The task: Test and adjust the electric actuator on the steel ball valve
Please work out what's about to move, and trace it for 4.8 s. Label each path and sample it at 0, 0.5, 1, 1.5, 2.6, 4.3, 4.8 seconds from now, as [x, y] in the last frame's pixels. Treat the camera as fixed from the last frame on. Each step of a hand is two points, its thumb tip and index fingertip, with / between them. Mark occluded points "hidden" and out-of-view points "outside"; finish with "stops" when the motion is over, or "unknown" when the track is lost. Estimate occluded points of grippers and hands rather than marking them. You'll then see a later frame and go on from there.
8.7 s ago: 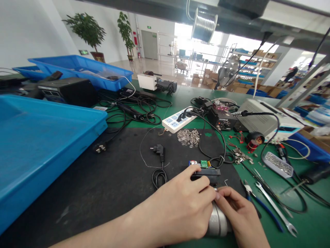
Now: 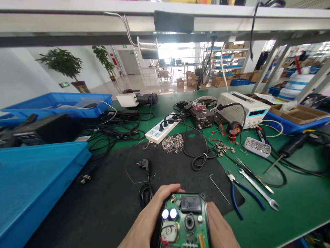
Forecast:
steel ball valve with electric actuator: [184, 222] [178, 230] [181, 216] [185, 203] [184, 202] [179, 194] [178, 194]
silver open-end wrench: [258, 189] [258, 189] [258, 189] [258, 189] [258, 189] [261, 186] [207, 190]
left hand: outside/[178, 189] outside/[182, 195] outside/[179, 183] [186, 219]/[186, 184] [183, 202]/[184, 173] [170, 173]/[175, 170] [168, 175]/[174, 170]
right hand: [196, 230]/[188, 214] [203, 243]/[189, 223] outside/[192, 213] [197, 214]/[196, 210] [200, 207]/[198, 200] [245, 170]/[242, 181] [219, 195]/[207, 194]

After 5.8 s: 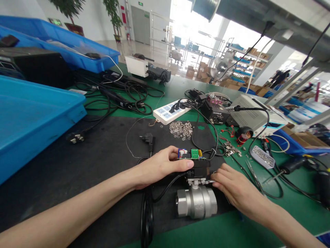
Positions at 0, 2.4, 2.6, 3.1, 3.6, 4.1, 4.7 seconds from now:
steel ball valve with electric actuator: [195, 183] [198, 170] [195, 175] [191, 180] [191, 182] [196, 191] [196, 195]
silver open-end wrench: [216, 182] [216, 179] [214, 178] [211, 189] [210, 194] [228, 204] [277, 196]
left hand: [193, 161]/[188, 156] [212, 200]/[216, 186] [209, 211]/[215, 190] [204, 217]/[207, 195] [191, 204]/[205, 198] [187, 199]/[183, 190] [189, 202]/[188, 195]
right hand: [216, 182]/[215, 186] [214, 179]/[220, 187] [214, 184]/[220, 188] [213, 194]/[219, 199] [212, 193]/[217, 197] [232, 206]/[227, 200] [261, 206]/[257, 186]

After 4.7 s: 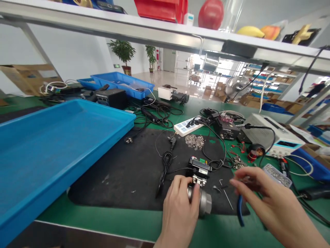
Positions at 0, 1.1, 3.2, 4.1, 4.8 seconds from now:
steel ball valve with electric actuator: [199, 183] [201, 181] hidden [194, 173] [166, 167]
silver open-end wrench: [249, 182] [215, 181] hidden hidden [258, 197]
black power cord with plug: [165, 169] [165, 169] [165, 169] [229, 209] [196, 205]
left hand: [194, 187]/[194, 183] [204, 210]/[195, 182] unknown
right hand: [235, 184]/[237, 176] [208, 183]/[203, 183] [202, 156]/[208, 174] [229, 194]/[226, 195] [229, 206]/[208, 195]

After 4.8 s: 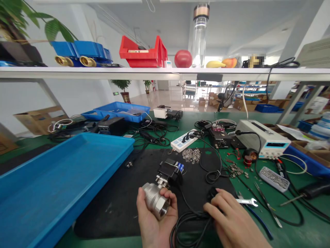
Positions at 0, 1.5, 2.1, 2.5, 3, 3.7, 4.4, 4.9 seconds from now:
steel ball valve with electric actuator: [162, 186] [186, 181] [183, 181] [182, 178] [181, 170] [181, 170] [181, 170] [182, 177]
silver open-end wrench: [241, 202] hidden hidden [213, 180] stops
black power cord with plug: [193, 220] [218, 175] stops
left hand: [146, 187]/[156, 188] [191, 208]/[191, 192] [180, 203]/[186, 190] [178, 189]/[181, 180] [180, 186]/[184, 180] [179, 185]/[181, 183] [177, 179]/[180, 179] [176, 182]/[181, 182]
right hand: [222, 216]/[202, 208] [192, 162]/[194, 161] [193, 161]/[195, 161] [188, 179]/[189, 181] [182, 180]/[181, 182] [181, 185]/[181, 182] [189, 177]/[190, 181] [189, 183]/[185, 183]

